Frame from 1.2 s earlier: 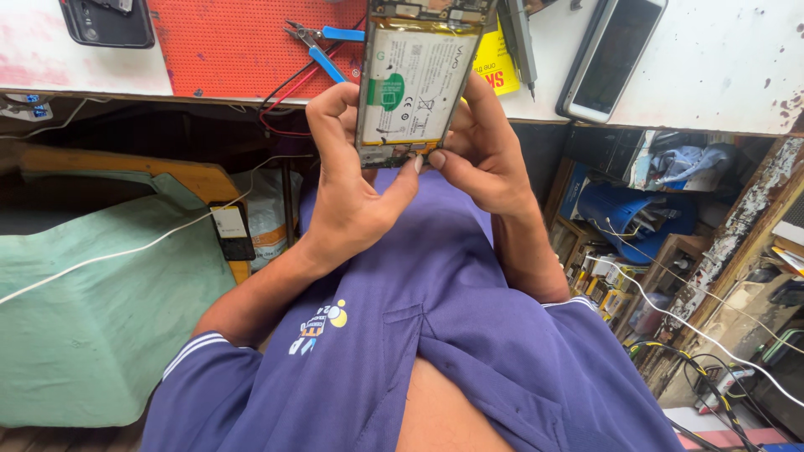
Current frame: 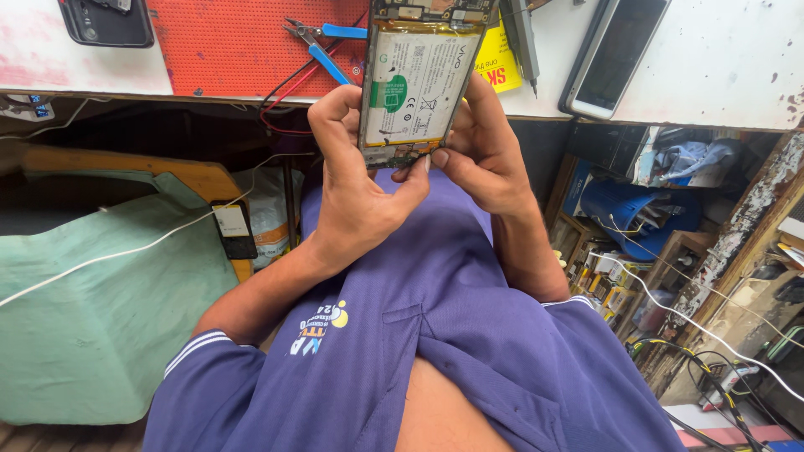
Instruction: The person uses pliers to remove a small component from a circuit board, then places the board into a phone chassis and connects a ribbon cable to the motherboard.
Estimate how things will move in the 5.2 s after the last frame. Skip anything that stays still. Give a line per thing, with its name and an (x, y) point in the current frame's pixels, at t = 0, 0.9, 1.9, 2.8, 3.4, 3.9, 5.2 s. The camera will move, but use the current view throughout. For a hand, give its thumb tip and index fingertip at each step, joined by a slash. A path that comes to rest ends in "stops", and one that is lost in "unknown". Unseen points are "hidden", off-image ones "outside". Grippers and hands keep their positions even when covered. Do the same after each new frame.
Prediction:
opened phone chassis with exposed battery: (421, 80) (418, 84) (368, 138) (435, 219) (439, 219) (432, 220) (432, 222)
left hand: (425, 161)/(365, 102) (424, 159)/(364, 99) (336, 149)/(279, 82) (430, 176)/(433, 144) (430, 182)/(430, 158) (429, 181)/(424, 159) (428, 182)/(431, 161)
right hand: (440, 160)/(460, 61) (436, 170)/(461, 66) (472, 112)/(467, 63) (454, 179)/(453, 144) (453, 181)/(448, 152) (451, 179)/(445, 152) (450, 184)/(452, 157)

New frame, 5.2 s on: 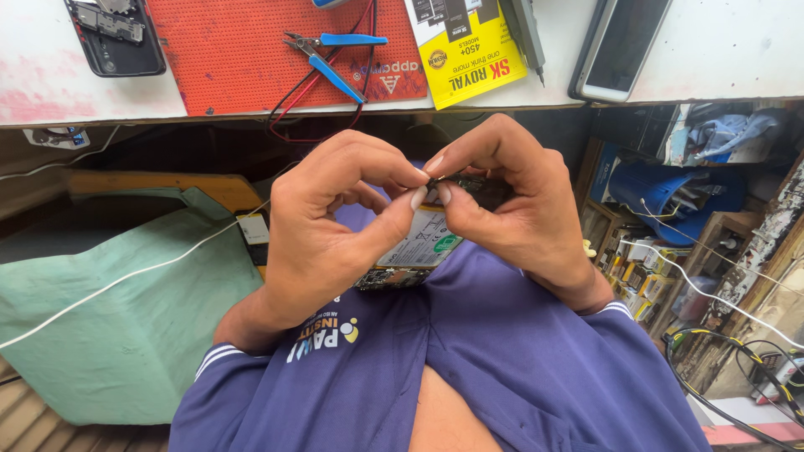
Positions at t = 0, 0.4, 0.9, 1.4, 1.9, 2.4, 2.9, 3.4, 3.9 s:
opened phone chassis with exposed battery: (425, 234) (431, 233) (433, 233) (432, 230) (440, 229) stops
left hand: (416, 194)/(417, 173) (420, 192)/(414, 171) (417, 194)/(413, 172) (420, 192)/(418, 172) (430, 194)/(422, 173) (428, 196)/(426, 172) (433, 192)/(429, 171) (433, 196)/(432, 174) (427, 199)/(428, 173)
right hand: (444, 192)/(443, 165) (444, 190)/(444, 166) (452, 191)/(444, 170) (452, 193)/(447, 169) (452, 191)/(449, 165) (458, 181)/(452, 163) stops

